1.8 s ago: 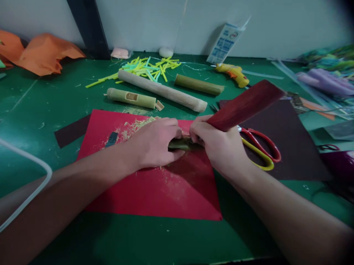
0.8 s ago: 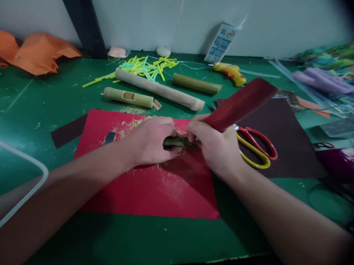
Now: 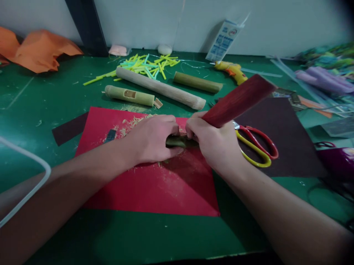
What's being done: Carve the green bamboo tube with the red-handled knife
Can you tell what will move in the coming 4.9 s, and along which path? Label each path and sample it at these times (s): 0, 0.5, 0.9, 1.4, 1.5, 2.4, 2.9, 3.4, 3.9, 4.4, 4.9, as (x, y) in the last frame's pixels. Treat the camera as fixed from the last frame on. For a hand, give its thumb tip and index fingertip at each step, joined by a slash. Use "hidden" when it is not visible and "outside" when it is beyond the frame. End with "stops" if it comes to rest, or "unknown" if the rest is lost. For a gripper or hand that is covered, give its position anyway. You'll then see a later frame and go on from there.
red-handled carving knife: (235, 103) (245, 107) (239, 108) (239, 108) (237, 109) (240, 105) (221, 109) (241, 105) (223, 111) (240, 109) (223, 111)
right hand: (190, 128)/(199, 136) (193, 124)/(205, 133) (193, 127)/(201, 137) (192, 127)/(201, 139) (191, 127)/(200, 139) (193, 125)/(199, 135) (187, 132)/(199, 141) (192, 119)/(200, 132) (186, 130)/(199, 141) (191, 117)/(198, 130) (187, 131)/(195, 141)

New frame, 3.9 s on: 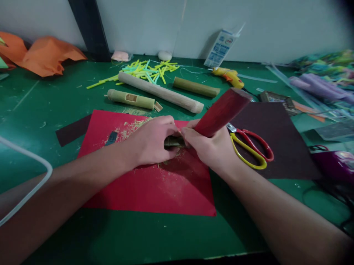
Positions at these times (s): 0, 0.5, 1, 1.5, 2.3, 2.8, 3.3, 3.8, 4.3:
red-handled carving knife: (219, 115) (235, 113) (219, 115) (230, 113) (221, 116) (218, 116) (238, 121) (227, 116) (244, 118)
right hand: (185, 133)/(197, 143) (190, 120)/(197, 132) (186, 133)/(194, 143) (191, 129)/(200, 141) (186, 130)/(193, 141) (184, 133)/(197, 145) (191, 121)/(195, 133) (188, 131)/(199, 144) (190, 119)/(198, 136)

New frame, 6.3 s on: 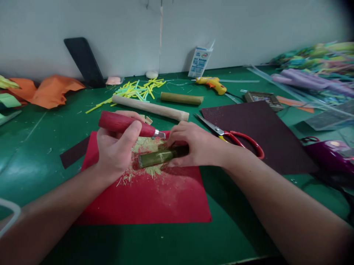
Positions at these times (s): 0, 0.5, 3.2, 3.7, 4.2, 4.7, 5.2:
red-handled carving knife: (128, 126) (140, 137) (123, 161) (121, 157) (120, 153) (116, 151) (119, 155)
green bamboo tube: (163, 155) (160, 160) (161, 159) (159, 159) (158, 159) (157, 161) (157, 163)
left hand: (140, 121)/(143, 121) (146, 140)/(153, 135) (150, 159)/(153, 154) unknown
right hand: (168, 165)/(168, 150) (165, 167)/(166, 156) (163, 164)/(164, 157) (159, 166)/(159, 158) stops

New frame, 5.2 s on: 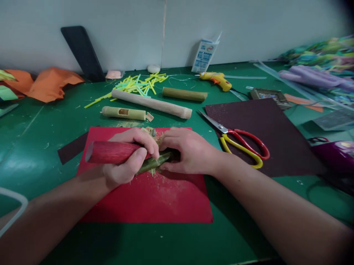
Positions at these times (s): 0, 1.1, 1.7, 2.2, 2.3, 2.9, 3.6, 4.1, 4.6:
red-handled carving knife: (117, 152) (116, 152) (126, 153) (116, 149) (110, 145) (110, 141) (137, 147) (217, 128) (209, 135)
green bamboo tube: (157, 160) (157, 160) (159, 160) (156, 159) (155, 157) (154, 155) (154, 166) (160, 156) (159, 151)
left hand: (149, 150)/(153, 155) (152, 146)/(151, 158) (160, 152)/(163, 154) (151, 144)/(153, 151) (147, 137)/(150, 146) (145, 130)/(148, 144) (171, 149)/(174, 125) (152, 164)/(150, 152) (156, 155)/(156, 154)
right hand: (161, 165)/(160, 157) (161, 165)/(161, 157) (160, 166)/(168, 158) (164, 162)/(164, 155) (164, 160)/(163, 154) (162, 160)/(159, 152) (160, 151)/(159, 145) (176, 127)/(178, 125) (166, 131)/(170, 139)

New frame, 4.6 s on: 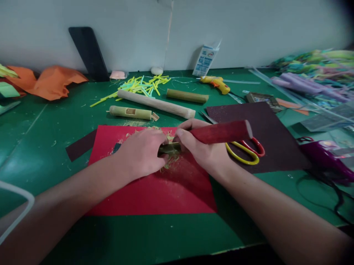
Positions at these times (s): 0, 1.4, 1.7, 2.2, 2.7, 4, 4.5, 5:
red-handled carving knife: (217, 133) (186, 135) (188, 133) (179, 128) (181, 131) (182, 124) (184, 123) (182, 125)
green bamboo tube: (168, 149) (152, 155) stops
left hand: (164, 152)/(163, 152) (153, 158)/(154, 153) (155, 157)/(157, 149) (155, 156)/(155, 149) (156, 154)/(150, 148) (155, 155)/(150, 153) (156, 156)/(153, 152) (156, 155)/(154, 151)
right hand: (177, 130)/(180, 137) (153, 139)/(160, 146) (154, 139)/(160, 146) (152, 136)/(158, 144) (153, 137)/(158, 146) (154, 135)/(161, 144) (156, 141)/(164, 148) (154, 136)/(161, 144)

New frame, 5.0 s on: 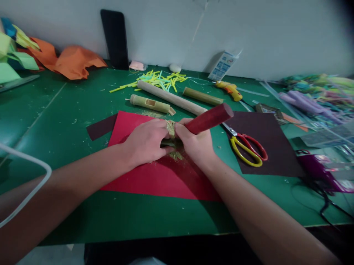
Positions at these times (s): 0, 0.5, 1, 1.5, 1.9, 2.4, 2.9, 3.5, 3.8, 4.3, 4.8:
red-handled carving knife: (206, 121) (220, 125) (217, 118) (220, 122) (216, 121) (222, 123) (214, 126) (213, 126) (214, 126) (230, 133) (230, 145)
green bamboo tube: (169, 143) (171, 143) (172, 144) (173, 144) (172, 146) (174, 149) (174, 149) (173, 149) (173, 149) (177, 149) (178, 149)
left hand: (171, 146)/(169, 142) (171, 148)/(167, 143) (170, 147)/(167, 142) (170, 148)/(166, 142) (169, 150)/(168, 142) (169, 150)/(169, 143) (173, 151)/(173, 146) (172, 151)/(171, 147) (171, 151)/(171, 147) (172, 153)/(169, 148) (171, 153)/(169, 151)
right hand: (176, 127)/(182, 135) (183, 125)/(186, 134) (186, 117)/(185, 121) (190, 118)/(190, 116) (187, 121)/(184, 124) (185, 124)/(189, 137) (180, 132)/(186, 140) (180, 133)/(185, 144) (180, 134)/(185, 144) (185, 136)/(189, 132) (191, 155)/(187, 152)

